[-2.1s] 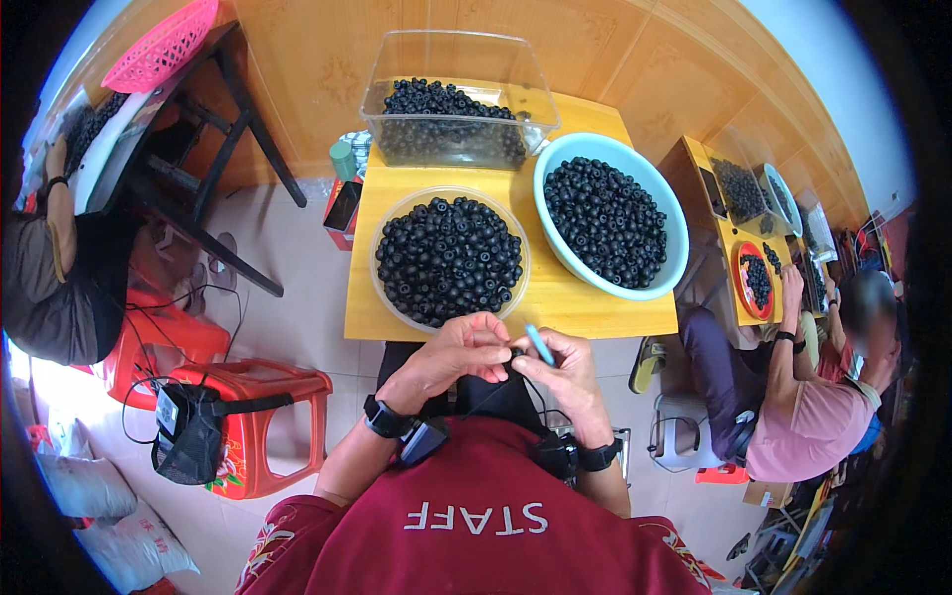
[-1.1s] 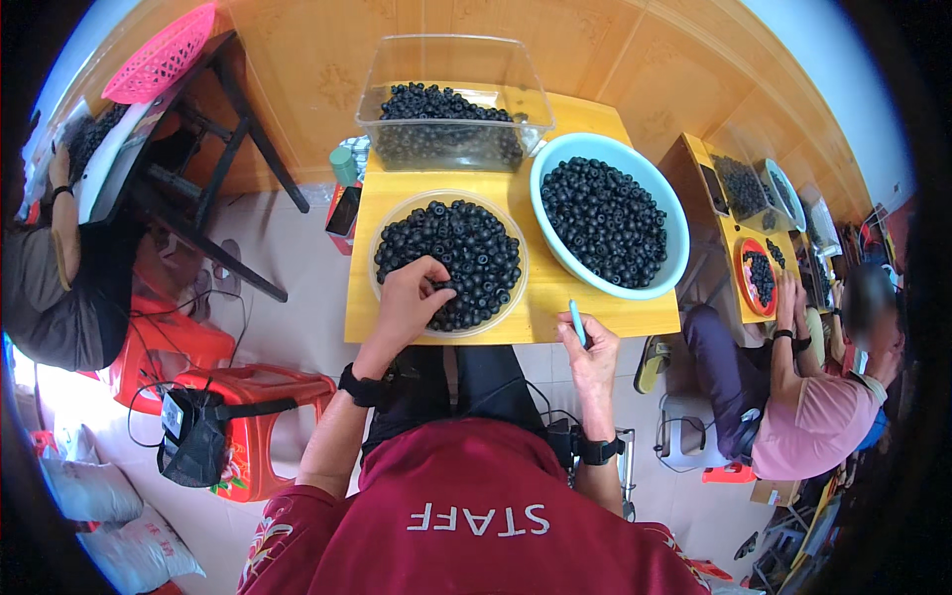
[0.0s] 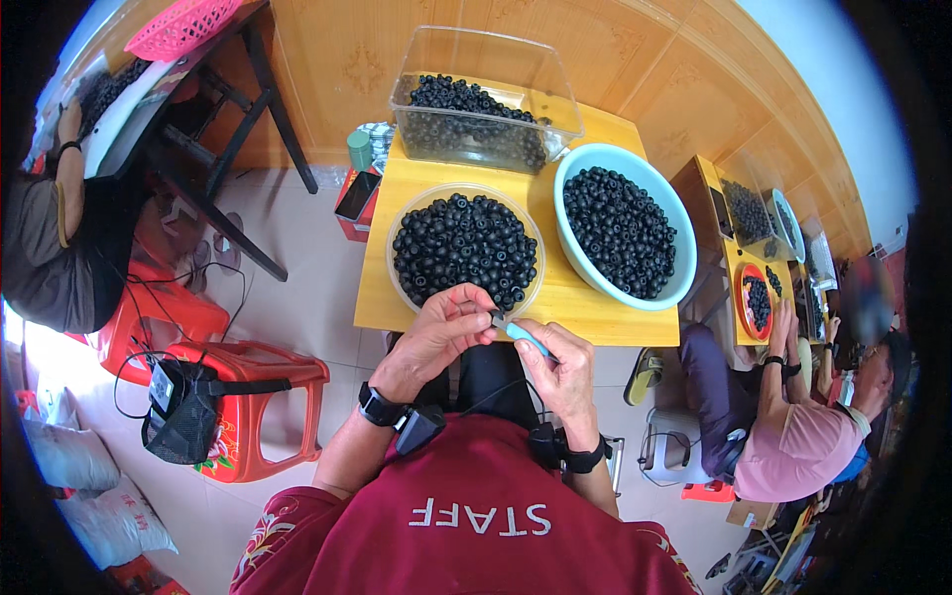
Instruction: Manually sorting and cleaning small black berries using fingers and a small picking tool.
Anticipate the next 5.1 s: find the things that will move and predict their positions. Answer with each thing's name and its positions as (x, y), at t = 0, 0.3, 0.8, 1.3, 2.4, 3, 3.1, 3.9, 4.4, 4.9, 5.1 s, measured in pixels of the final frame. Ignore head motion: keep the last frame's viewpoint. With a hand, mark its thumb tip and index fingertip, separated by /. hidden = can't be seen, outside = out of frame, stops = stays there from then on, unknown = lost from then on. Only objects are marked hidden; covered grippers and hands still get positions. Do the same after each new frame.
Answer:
small teal-handled knife: (522, 335) (523, 335) (552, 331) (535, 336) (665, 248) (610, 308) (590, 312) (528, 326) (530, 328) (555, 312) (543, 326)
small black berry: (495, 317) (495, 319) (509, 331) (503, 347) hidden hidden hidden hidden hidden hidden hidden
left hand: (486, 317)/(488, 303) (486, 319)/(484, 312) (500, 328)/(498, 319) (497, 347)/(493, 329) (472, 292)/(475, 277) (486, 278)/(488, 266) (492, 279)/(494, 270) (490, 305)/(499, 291) (492, 307)/(494, 300) (491, 319)/(489, 311) (496, 322)/(494, 312)
right hand: (519, 341)/(519, 325) (522, 338)/(522, 323) (536, 337)/(539, 315) (513, 349)/(512, 344) (635, 257)/(645, 238) (590, 318)/(589, 311) (577, 320)/(572, 313) (526, 331)/(526, 318) (527, 330)/(528, 320) (549, 320)/(550, 310) (523, 336)/(528, 311)

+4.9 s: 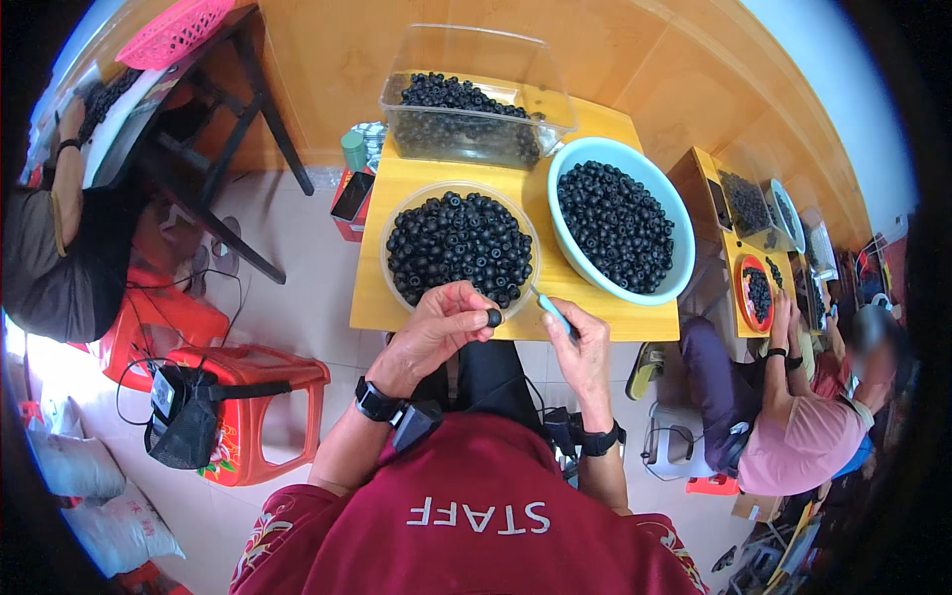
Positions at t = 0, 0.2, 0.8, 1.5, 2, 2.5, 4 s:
small teal-handled knife: (552, 309) (540, 324) (530, 330) (544, 317) (641, 287) (633, 288) (634, 277)
small black berry: (494, 318) (502, 321) (502, 347) (519, 328) hidden hidden hidden
left hand: (486, 318)/(484, 310) (492, 321)/(490, 311) (500, 346)/(495, 332) (500, 338)/(500, 324) (449, 405)/(482, 376) unknown
right hand: (546, 318)/(547, 308) (519, 335)/(524, 309) (511, 346)/(507, 340) (529, 332)/(531, 315) (631, 290)/(639, 280) (623, 288)/(632, 282) (625, 278)/(631, 278)

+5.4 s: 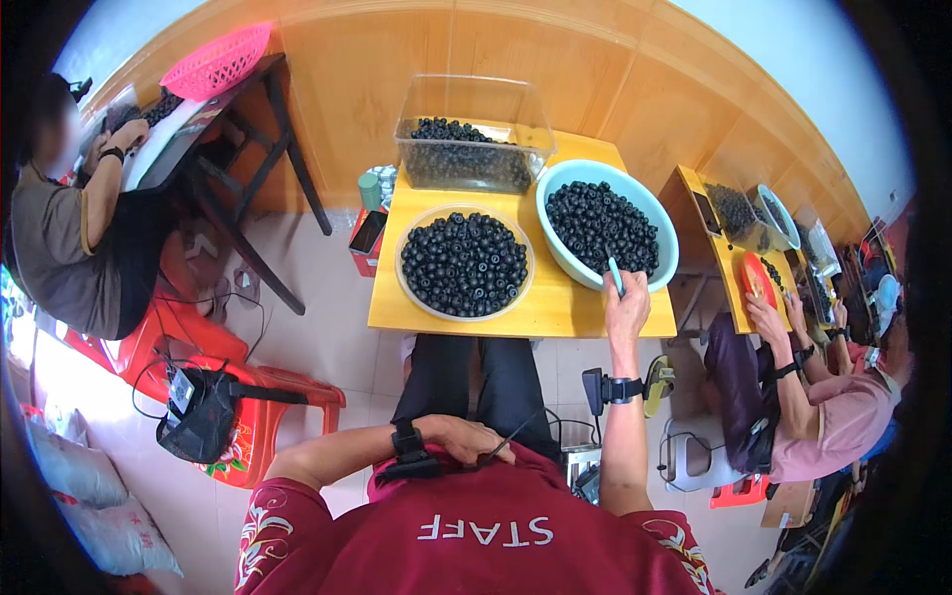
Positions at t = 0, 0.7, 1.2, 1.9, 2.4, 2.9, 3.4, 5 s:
small teal-handled knife: (614, 274) (617, 281) (618, 288) (626, 283) (525, 294) (510, 293) (501, 295) (534, 294)
small black berry: hidden hidden hidden (459, 260) (470, 275) (477, 281) (480, 284) hidden
left hand: (471, 465)/(510, 466) (448, 266)/(453, 254) (456, 264)/(456, 250) (451, 253)/(458, 252) (458, 264)/(473, 262) (471, 280)/(476, 270) (472, 282)/(474, 272) (483, 302)/(480, 285)
right hand: (608, 278)/(614, 277) (610, 283)/(615, 281) (609, 287)/(613, 282) (612, 285)/(622, 273) (520, 298)/(521, 289) (508, 299)/(509, 290) (502, 299)/(502, 290) (516, 306)/(520, 288)

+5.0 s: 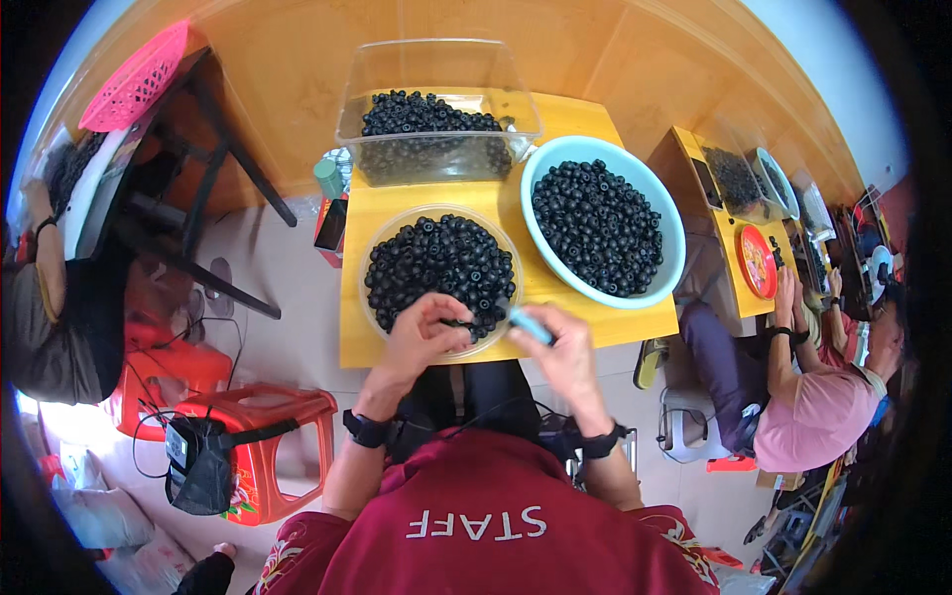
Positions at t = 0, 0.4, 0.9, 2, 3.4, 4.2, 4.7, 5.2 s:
small teal-handled knife: (528, 324) (636, 251) (596, 310) (517, 333) (558, 309) (500, 340) (626, 248) (596, 292)
small black berry: hidden hidden hidden (468, 311) (479, 342) (479, 363) hidden hidden
left hand: (469, 337)/(464, 314) (422, 283)/(421, 275) (452, 285)/(464, 271) (457, 310)/(466, 297) (467, 344)/(473, 334) (472, 361)/(472, 340) (429, 318)/(422, 310) (435, 285)/(426, 274)
right hand: (508, 339)/(512, 317) (621, 256)/(631, 238) (588, 314)/(590, 302) (511, 341)/(510, 330) (551, 314)/(553, 303) (484, 361)/(482, 356) (597, 267)/(600, 250) (578, 301)/(576, 293)

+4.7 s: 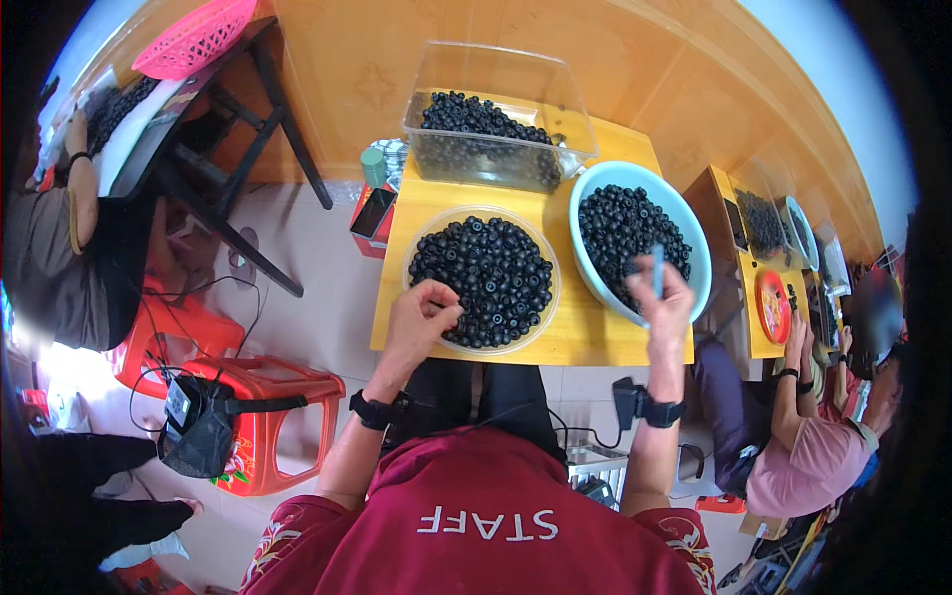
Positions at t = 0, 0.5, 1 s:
small teal-handled knife: (657, 271) (624, 310) (545, 329)
left hand: (463, 313)/(458, 305) (472, 283)/(466, 271) (490, 309)/(495, 297)
right hand: (629, 286)/(633, 270) (606, 316)/(605, 308) (548, 341)/(547, 326)

